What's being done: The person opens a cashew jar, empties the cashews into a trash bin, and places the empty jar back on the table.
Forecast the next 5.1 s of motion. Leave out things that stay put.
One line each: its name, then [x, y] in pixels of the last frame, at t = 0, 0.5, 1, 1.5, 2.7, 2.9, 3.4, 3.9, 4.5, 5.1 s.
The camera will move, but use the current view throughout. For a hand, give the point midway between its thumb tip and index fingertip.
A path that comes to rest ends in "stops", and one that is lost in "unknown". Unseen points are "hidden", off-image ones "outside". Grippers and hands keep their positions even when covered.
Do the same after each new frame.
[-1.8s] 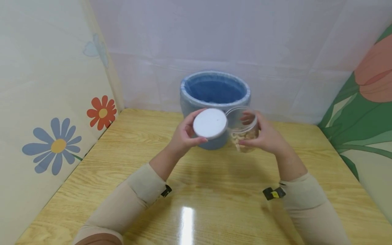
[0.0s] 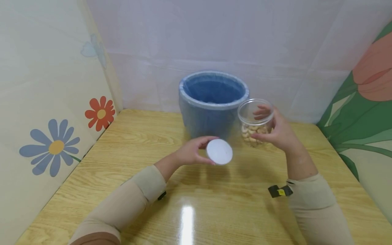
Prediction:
round white jar lid: [219, 152] [218, 157] [214, 164] [214, 166] [214, 171] stops
left hand: [210, 151] [208, 156] [206, 162] [205, 164] [204, 170] [203, 170] [204, 168] [204, 161] [200, 145] [181, 108]

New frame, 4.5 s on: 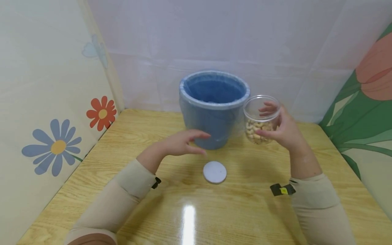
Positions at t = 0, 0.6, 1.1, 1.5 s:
left hand: [201, 145] [181, 108] [173, 92] [172, 85]

